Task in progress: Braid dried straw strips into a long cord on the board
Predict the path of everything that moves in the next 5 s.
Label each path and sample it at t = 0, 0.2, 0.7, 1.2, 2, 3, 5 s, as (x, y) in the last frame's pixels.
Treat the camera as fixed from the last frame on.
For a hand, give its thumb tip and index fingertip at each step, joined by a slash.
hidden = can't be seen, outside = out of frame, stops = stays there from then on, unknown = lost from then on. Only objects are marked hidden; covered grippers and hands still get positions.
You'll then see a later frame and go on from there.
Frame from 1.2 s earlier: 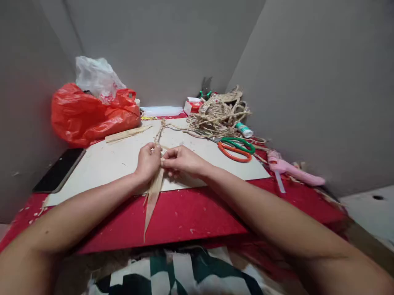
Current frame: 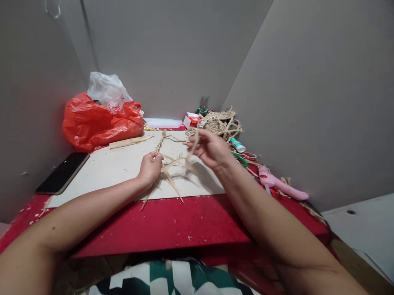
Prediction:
braided straw cord: (159, 147) (158, 147) (164, 149) (164, 159) (168, 152) (171, 150) (171, 152)
dried straw strip: (190, 154) (229, 144) (171, 175) (119, 150) (126, 154) stops
left hand: (162, 154)/(162, 161) (162, 155)/(162, 161) (169, 157)/(166, 162) (166, 157)/(161, 164) (173, 160)/(169, 163) (178, 161)/(172, 167) unknown
right hand: (197, 133)/(200, 136) (256, 107)/(269, 112) (172, 181)/(177, 185) (117, 144)/(125, 146) (170, 161)/(176, 162) (174, 164)/(177, 164) (172, 163)/(175, 165)

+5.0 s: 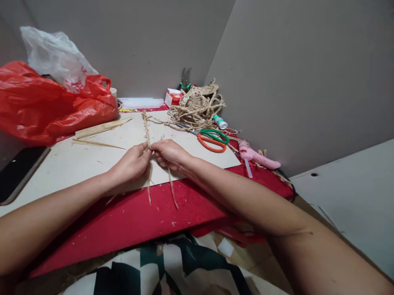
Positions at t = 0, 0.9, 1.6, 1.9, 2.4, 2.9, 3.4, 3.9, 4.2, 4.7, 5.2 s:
right hand: (150, 149)/(153, 152) (150, 151)/(155, 151) (150, 153)/(155, 156) (151, 153)/(157, 158) (154, 152)/(156, 157) (151, 155)/(152, 158) (145, 173)/(145, 166) (143, 147)/(151, 159) (146, 150)/(158, 154) (148, 151)/(157, 155) (150, 151)/(152, 153)

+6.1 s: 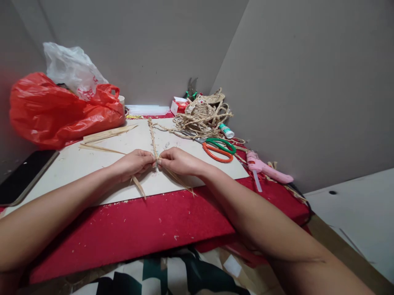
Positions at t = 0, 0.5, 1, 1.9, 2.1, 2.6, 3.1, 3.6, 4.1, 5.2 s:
left hand: (158, 160)/(153, 166) (156, 162)/(154, 169) (158, 160)/(157, 166) (154, 165)/(151, 172) (153, 168)/(148, 173) (157, 160)/(153, 168) (156, 161)/(155, 169) (158, 164)/(151, 169) (157, 164)/(151, 170) (157, 165)/(154, 170)
right hand: (158, 162)/(160, 170) (161, 164)/(160, 173) (153, 184)/(159, 195) (155, 159)/(159, 167) (155, 160)/(158, 165) (155, 162)/(157, 164) (155, 163)/(156, 168) (158, 164)/(159, 172) (159, 173)/(161, 183) (153, 161)/(164, 168)

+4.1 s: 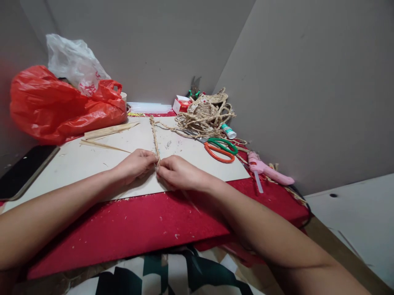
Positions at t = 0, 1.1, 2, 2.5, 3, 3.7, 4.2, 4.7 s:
braided straw cord: (156, 144) (154, 145) (154, 148) (153, 145) (154, 145) (154, 145) (157, 157) (159, 167)
dried straw strip: (105, 146) (105, 146) (105, 146) (105, 146) (105, 146) (105, 146) (105, 146) (95, 147)
left hand: (159, 162)/(153, 167) (159, 162)/(156, 168) (167, 190)/(156, 196) (159, 160)/(156, 170) (157, 165)/(155, 172) (161, 164)/(151, 171) unknown
right hand: (161, 171)/(163, 181) (155, 159)/(166, 166) (156, 163)/(160, 166) (155, 161)/(158, 168) (158, 166)/(161, 173) (158, 176)/(163, 185) (108, 149)/(109, 153) (98, 151)/(100, 151)

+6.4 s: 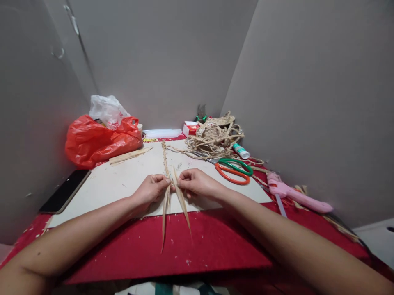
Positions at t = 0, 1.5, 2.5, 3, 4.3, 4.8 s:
dried straw strip: (182, 201) (179, 210) (175, 221) (175, 220) (164, 217) (165, 221)
left hand: (173, 180)/(171, 188) (171, 177)/(168, 186) stops
right hand: (176, 186)/(181, 188) (174, 198)/(169, 195) (173, 205)/(174, 203) (169, 198)/(173, 200) (166, 201)/(169, 208) (167, 202)/(171, 210)

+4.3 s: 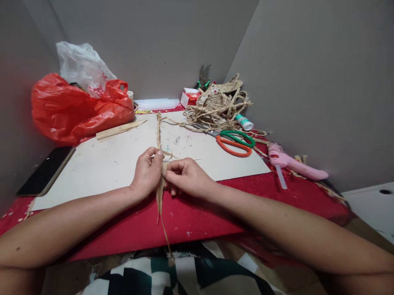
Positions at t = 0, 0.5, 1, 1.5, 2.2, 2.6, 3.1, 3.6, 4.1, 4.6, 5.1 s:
dried straw strip: (161, 193) (162, 196) (171, 194) (296, 124) (199, 137) (186, 149) (215, 174) (178, 174) (191, 167) (183, 153) (194, 170)
left hand: (164, 152)/(162, 160) (165, 152)/(164, 161) (164, 152)/(163, 161) (161, 153)/(162, 161) (166, 153)/(166, 161) (173, 155)/(172, 159) (173, 156)/(174, 162) (172, 157)/(173, 163) (172, 158)/(173, 159) (167, 155)/(170, 156) (168, 157)/(170, 158)
right hand: (164, 177)/(167, 184) (165, 178)/(170, 186) (171, 169)/(176, 177) (311, 65)/(325, 70) (201, 136)/(205, 139) (182, 146)/(177, 148) (180, 151)/(179, 155) (173, 156)/(179, 161) (191, 143)/(197, 148) (174, 149)/(176, 154) (172, 155)/(171, 162)

